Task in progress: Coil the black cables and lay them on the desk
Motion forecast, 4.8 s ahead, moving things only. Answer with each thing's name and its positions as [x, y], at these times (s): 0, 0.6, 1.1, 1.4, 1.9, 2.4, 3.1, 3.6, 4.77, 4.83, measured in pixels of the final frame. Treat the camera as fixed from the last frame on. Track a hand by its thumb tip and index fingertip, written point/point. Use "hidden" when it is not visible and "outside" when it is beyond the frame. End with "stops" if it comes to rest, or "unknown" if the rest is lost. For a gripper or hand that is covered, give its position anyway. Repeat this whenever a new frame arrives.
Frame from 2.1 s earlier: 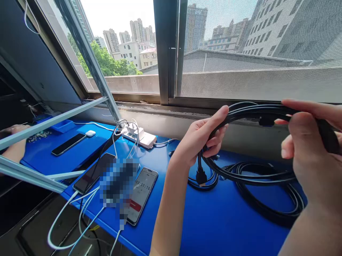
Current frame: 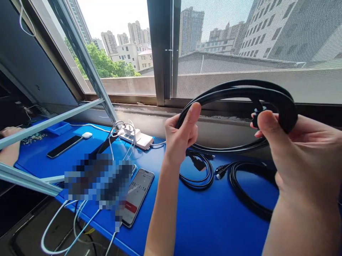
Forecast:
black coiled cable: [238, 115] [238, 138] [206, 149] [194, 156] [193, 163] [193, 169] stops
black coiled cable: [259, 191] [259, 191] [259, 191] [259, 191] [259, 191] [259, 191] [259, 191] [259, 191] [256, 183] [256, 184]
left hand: [204, 97]/[181, 134] [202, 102]/[195, 134] [194, 116]/[178, 141] [192, 153]/[182, 151] [178, 161]/[178, 149] [171, 153]/[174, 154] [171, 153]/[173, 156] [184, 162]/[186, 166] [191, 168]/[193, 173] [191, 167]/[193, 173]
right hand: [256, 112]/[257, 133] [277, 107]/[248, 145] [217, 138]/[218, 120] [208, 141]/[202, 134] [204, 157]/[205, 154] [210, 154]/[210, 158] [251, 171]/[248, 176] [236, 164]/[233, 165] [242, 168]/[230, 156] [240, 167]/[228, 156]

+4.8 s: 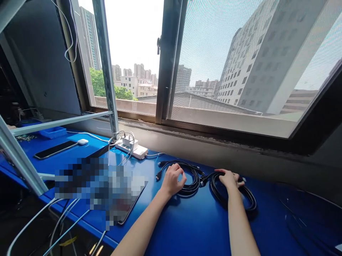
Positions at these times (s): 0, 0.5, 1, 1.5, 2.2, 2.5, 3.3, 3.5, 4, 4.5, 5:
black coiled cable: [232, 192] [233, 191] [239, 184] [235, 180] [222, 171] [223, 171] [214, 154] [213, 151] [209, 155] [230, 149] [219, 148]
left hand: [182, 173]/[183, 178] [182, 172]/[183, 177] [184, 174]/[185, 180] [182, 174]/[183, 179] [183, 173]/[185, 175] [182, 170]/[185, 171] [181, 173]/[184, 175] [182, 172]/[185, 174] [179, 171]/[183, 174] [181, 162]/[185, 165] [212, 128]/[216, 139]
right hand: [220, 178]/[211, 170] [224, 176]/[214, 169] [255, 165]/[243, 157] unknown

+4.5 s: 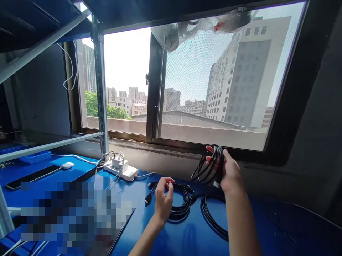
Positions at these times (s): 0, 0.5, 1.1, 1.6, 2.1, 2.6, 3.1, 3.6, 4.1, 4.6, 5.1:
black coiled cable: [208, 165] [198, 165] [180, 151] [186, 156] [183, 146] [188, 151] [191, 158] [190, 149] [187, 161] [164, 166] [167, 161]
left hand: [169, 182]/[174, 184] [192, 146]/[197, 156] [190, 149]/[195, 147] [187, 148]/[193, 150] [162, 130]/[167, 138] [190, 143]/[197, 144] [189, 139]/[197, 139] [182, 144]/[188, 140] [177, 139]/[193, 148] [177, 138]/[185, 153] [178, 133]/[178, 152]
right hand: [218, 147]/[211, 148] [191, 145]/[186, 146] [190, 147]/[189, 158] [186, 143]/[184, 152] [206, 135]/[200, 141] [186, 142]/[183, 142] [181, 152]/[181, 146] [199, 136]/[191, 137] [195, 141]/[191, 149] [186, 146]/[185, 165] unknown

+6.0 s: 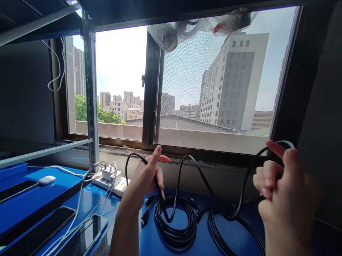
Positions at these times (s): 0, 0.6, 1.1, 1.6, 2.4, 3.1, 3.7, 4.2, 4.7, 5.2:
black coiled cable: [198, 179] [195, 179] [191, 177] [192, 186] [210, 179] [209, 162] [197, 184] [209, 190] [215, 172] [214, 172]
left hand: [160, 145]/[171, 160] [176, 152]/[177, 173] [190, 151]/[188, 186] [172, 142]/[189, 182] [188, 158]/[190, 175] [186, 149]/[181, 160] [175, 153]/[171, 171] [187, 158]/[185, 173] [195, 165]/[197, 185] [212, 173]/[217, 197]
right hand: [285, 141]/[260, 145] [274, 149]/[252, 145] [211, 156]/[205, 156] [201, 160]/[195, 151] [212, 161]/[205, 148] [224, 155]/[230, 137] [190, 167]/[192, 151] [198, 165]/[194, 155] [220, 152]/[220, 146] [217, 158]/[215, 156]

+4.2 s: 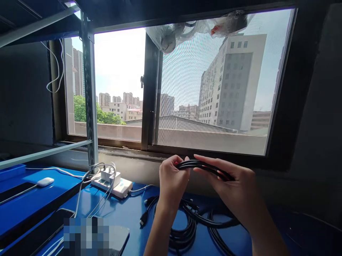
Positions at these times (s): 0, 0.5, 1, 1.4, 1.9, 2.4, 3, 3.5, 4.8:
black coiled cable: [207, 191] [214, 173] [212, 172] [211, 152] [202, 170] [204, 172] [202, 175] [196, 181] [192, 175]
left hand: [185, 158]/[184, 173] [193, 166]/[195, 185] [210, 174]/[215, 197] [187, 150]/[188, 160] [179, 158]/[181, 157] [193, 153]/[181, 166] [180, 146]/[174, 166] [180, 151]/[177, 166] [189, 152]/[187, 153]
right hand: [196, 165]/[192, 156] [217, 152]/[217, 147] [214, 158]/[213, 157] [227, 145]/[238, 142] [201, 156]/[207, 140] [204, 154]/[208, 143] [207, 152]/[210, 151] [199, 157]/[193, 150] [195, 153]/[198, 149]

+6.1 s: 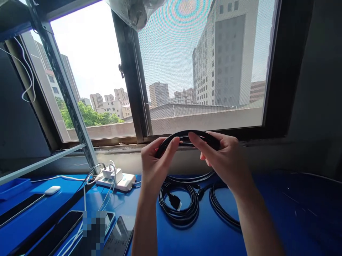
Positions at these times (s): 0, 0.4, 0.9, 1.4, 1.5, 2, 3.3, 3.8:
black coiled cable: [189, 157] [184, 158] [182, 159] [184, 160] [182, 161] [185, 150] [180, 195] [179, 198]
left hand: [183, 137]/[179, 151] [181, 138]/[176, 149] [175, 132]/[174, 146] [176, 131]/[179, 146] [174, 132]/[175, 149] [173, 147]/[176, 163] unknown
right hand: [187, 133]/[204, 158] [184, 132]/[192, 139] [182, 138]/[190, 135] [188, 133]/[197, 131] [186, 134]/[195, 133] [199, 129]/[209, 130] [182, 175]/[187, 178] [180, 177]/[184, 179]

